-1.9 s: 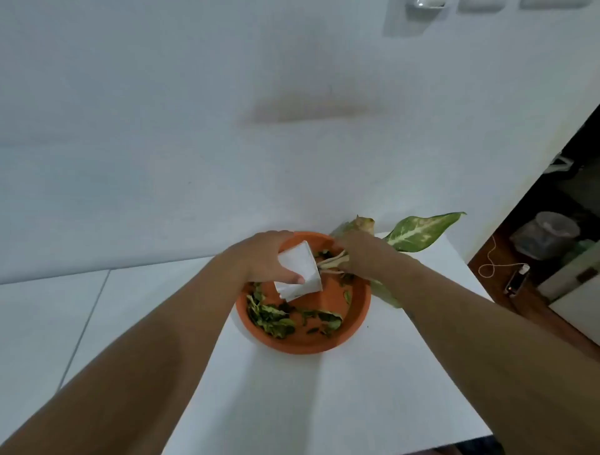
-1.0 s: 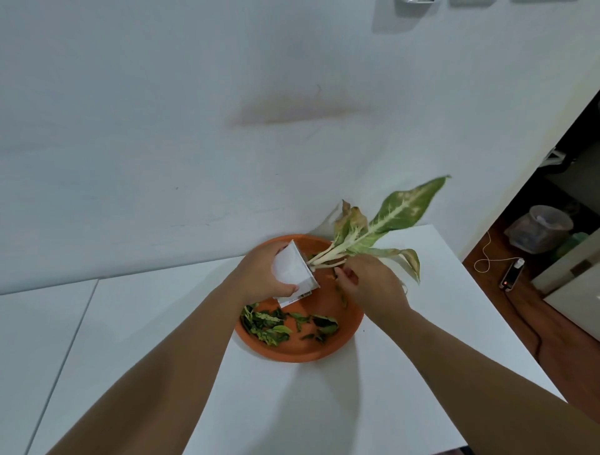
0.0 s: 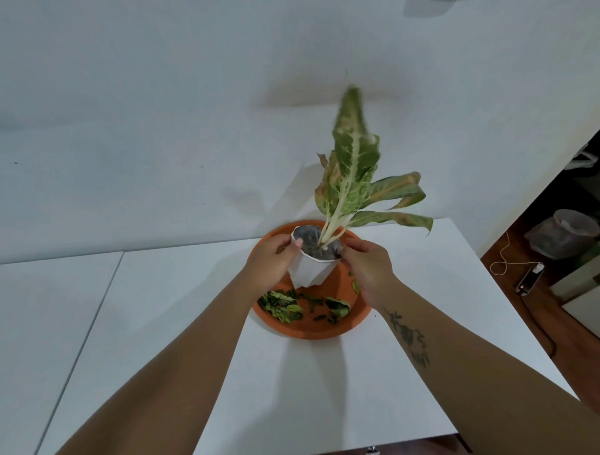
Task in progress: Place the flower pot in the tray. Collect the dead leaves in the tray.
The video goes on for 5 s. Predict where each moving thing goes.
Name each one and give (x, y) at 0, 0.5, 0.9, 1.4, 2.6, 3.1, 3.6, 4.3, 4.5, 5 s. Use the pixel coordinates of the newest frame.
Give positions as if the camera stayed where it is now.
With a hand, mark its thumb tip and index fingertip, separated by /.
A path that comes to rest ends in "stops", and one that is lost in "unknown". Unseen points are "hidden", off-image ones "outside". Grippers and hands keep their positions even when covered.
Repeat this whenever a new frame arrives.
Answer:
leafy plant in white pot: (317, 249) (306, 254) stops
bunch of light green leaf scraps: (281, 306) (281, 306) (290, 315) (296, 311) (293, 303) (291, 292) (309, 291) (357, 287) (381, 284) (479, 282)
small clump of dark leaf scraps: (337, 308) (337, 308) (337, 308) (324, 311) (321, 301) (330, 280) (340, 271) (392, 273) (421, 279) (541, 278)
left hand: (300, 239)/(303, 249) (284, 253)/(294, 253) (301, 298)/(287, 288) (299, 324)/(307, 310) (287, 296)/(298, 294) (291, 286)/(293, 282) (300, 287)/(299, 282) (350, 284)/(349, 277) (375, 282)/(371, 275) (472, 281)/(466, 273)
right hand: (334, 245)/(341, 241) (332, 250)/(329, 245) (331, 278)/(335, 262) (318, 316)/(314, 309) (332, 301)/(323, 298) (329, 281)/(329, 278) (340, 272)/(336, 265) (390, 274)/(386, 270) (420, 279)/(415, 274) (532, 279)/(532, 275)

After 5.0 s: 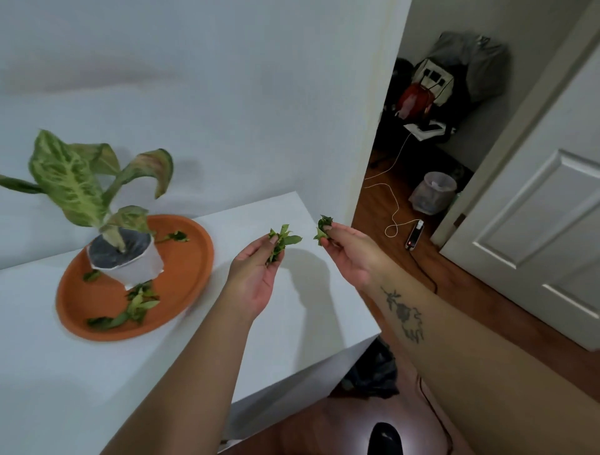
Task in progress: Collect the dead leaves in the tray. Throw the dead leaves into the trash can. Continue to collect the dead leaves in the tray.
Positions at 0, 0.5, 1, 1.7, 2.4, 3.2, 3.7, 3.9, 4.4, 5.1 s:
bunch of light green leaf scraps: (280, 241) (380, 238) (395, 280) (361, 339) (365, 353) (365, 353) hidden hidden hidden hidden
small clump of dark leaf scraps: (323, 226) (408, 224) (413, 267) (377, 340) (391, 329) hidden hidden hidden hidden hidden
bunch of wilted green leaves: (134, 306) (134, 306) (134, 306) (134, 306) (134, 306) (134, 306) (134, 306) (134, 306) (121, 317) (150, 309)
left hand: (276, 241)/(277, 236) (378, 236)/(375, 233) (395, 279)/(391, 277) (361, 336)/(359, 335) (379, 314)/(379, 312) (353, 210)/(350, 211) (201, 266)/(203, 264) (129, 288)/(131, 287) (63, 312)/(53, 310) (55, 301)/(56, 300)
right hand: (324, 229)/(323, 226) (406, 227)/(404, 224) (411, 270)/(413, 267) (379, 338)/(380, 336) (399, 313)/(399, 311) (383, 199)/(378, 197) (255, 233)/(250, 233) (204, 248)/(198, 247) (100, 325)/(96, 305) (136, 324)/(129, 303)

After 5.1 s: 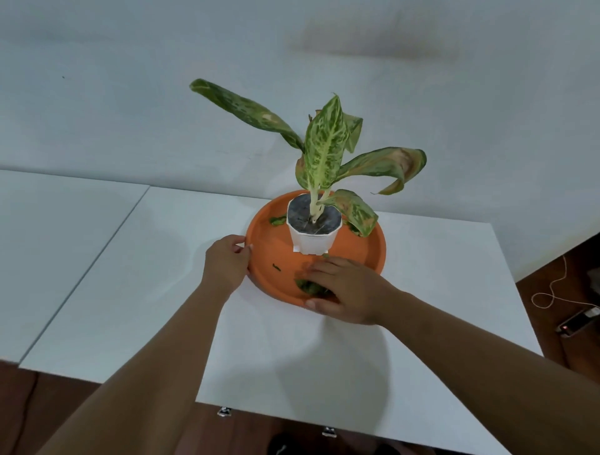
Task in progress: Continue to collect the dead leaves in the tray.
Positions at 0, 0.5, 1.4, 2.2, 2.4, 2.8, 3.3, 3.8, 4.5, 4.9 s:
leafy plant in white pot: (314, 218) (314, 218) (313, 218) (291, 227) (288, 227) (287, 227) (288, 227) (288, 225) (280, 235) (268, 233)
bunch of wilted green leaves: (313, 286) (308, 290) (298, 297) stops
small bunch of green and yellow leaves: hidden hidden hidden hidden hidden hidden hidden (338, 282) (299, 308) (299, 308)
left hand: (247, 242)/(244, 239) (248, 258)/(243, 251) (326, 241)/(310, 199) (304, 245)/(278, 210) (304, 244)/(274, 214) (303, 245)/(272, 213) (305, 243)/(273, 213) (305, 243)/(274, 213) (297, 257)/(268, 231) (289, 246)/(268, 224)
right hand: (309, 300)/(301, 273) (289, 299)/(284, 277) (339, 283)/(333, 262) (314, 285)/(316, 268) (328, 250)/(323, 231) (319, 255)/(318, 245) (316, 268)/(323, 250) (329, 283)/(326, 259) (310, 290)/(316, 260) (304, 289)/(315, 262)

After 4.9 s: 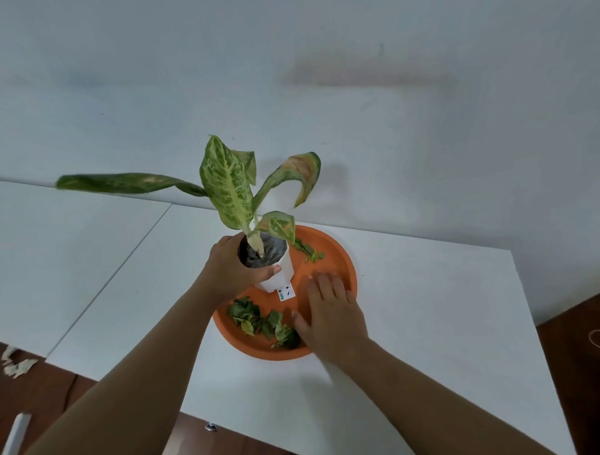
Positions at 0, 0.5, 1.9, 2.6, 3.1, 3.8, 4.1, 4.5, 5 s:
bunch of wilted green leaves: (246, 315) (246, 315) (246, 315) (263, 320) (265, 315) (256, 300) (252, 299) (260, 305) (294, 303)
small bunch of green and yellow leaves: (282, 331) (282, 331) (272, 326) (276, 327) (285, 322) (289, 284) (287, 285) (299, 292) (341, 291)
left hand: (281, 267)/(264, 244) (279, 269)/(265, 243) (256, 282)/(237, 242) (268, 342)/(270, 311) (261, 319)/(268, 313) (264, 289)/(264, 281) (257, 288)/(258, 280) (262, 293)/(263, 285) (299, 296)/(299, 288)
right hand: (293, 310)/(310, 283) (298, 262)/(287, 244) (272, 330)/(270, 300) (282, 327)/(279, 301) (290, 328)/(279, 315) (290, 290)/(287, 286) (288, 290)/(285, 287) (296, 297)/(293, 294) (338, 296)/(334, 290)

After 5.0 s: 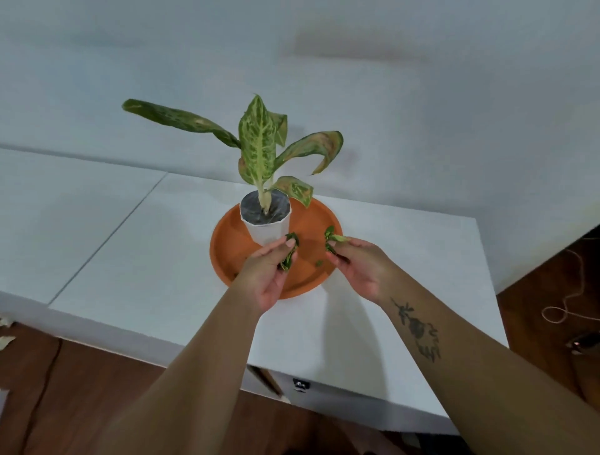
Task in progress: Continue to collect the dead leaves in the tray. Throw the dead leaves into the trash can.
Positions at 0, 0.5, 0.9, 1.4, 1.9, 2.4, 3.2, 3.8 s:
bunch of wilted green leaves: (290, 251) (392, 262) (518, 308) (599, 366) (516, 402) (457, 418) (451, 427) (451, 427)
small bunch of green and yellow leaves: (332, 238) (450, 263) (591, 314) outside (569, 408) (478, 422) (463, 431) (463, 431)
left hand: (294, 243)/(294, 239) (398, 257)/(396, 252) (528, 302)/(518, 294) outside/(599, 355) (528, 399)/(523, 392) (467, 411)/(464, 406) (542, 394)/(541, 394) (498, 289)/(499, 290)
right hand: (329, 244)/(326, 240) (443, 269)/(443, 264) (577, 318)/(576, 312) outside (559, 407)/(564, 404) (477, 427)/(475, 423) (581, 415)/(580, 413) (538, 289)/(534, 287)

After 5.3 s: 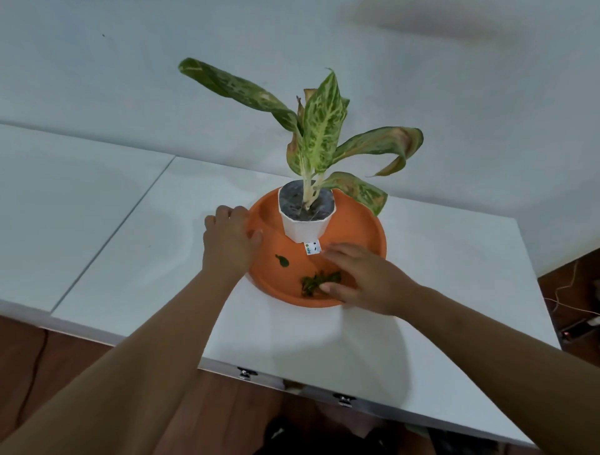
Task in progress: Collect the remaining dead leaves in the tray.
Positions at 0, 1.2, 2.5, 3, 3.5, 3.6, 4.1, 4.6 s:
small dark leaf bits: (310, 284) (302, 273) (284, 270) (282, 275) (276, 281) (277, 281) (287, 277) (306, 248)
small green leaf bits: (330, 279) (336, 277) (340, 269) (330, 283) (332, 282) (333, 283) (340, 261) (350, 246)
left hand: (258, 230)/(245, 214) (306, 285)/(300, 263) (284, 265)/(290, 260) (285, 280)/(286, 270) (284, 281)/(282, 280) (285, 286)/(283, 282) (291, 274)/(292, 278) (309, 249)/(312, 246)
right hand: (322, 286)/(317, 248) (318, 295)/(317, 273) (338, 267)/(334, 267) (330, 289)/(327, 280) (336, 272)/(331, 279) (338, 274)/(334, 279) (341, 254)/(339, 256) (350, 240)/(345, 242)

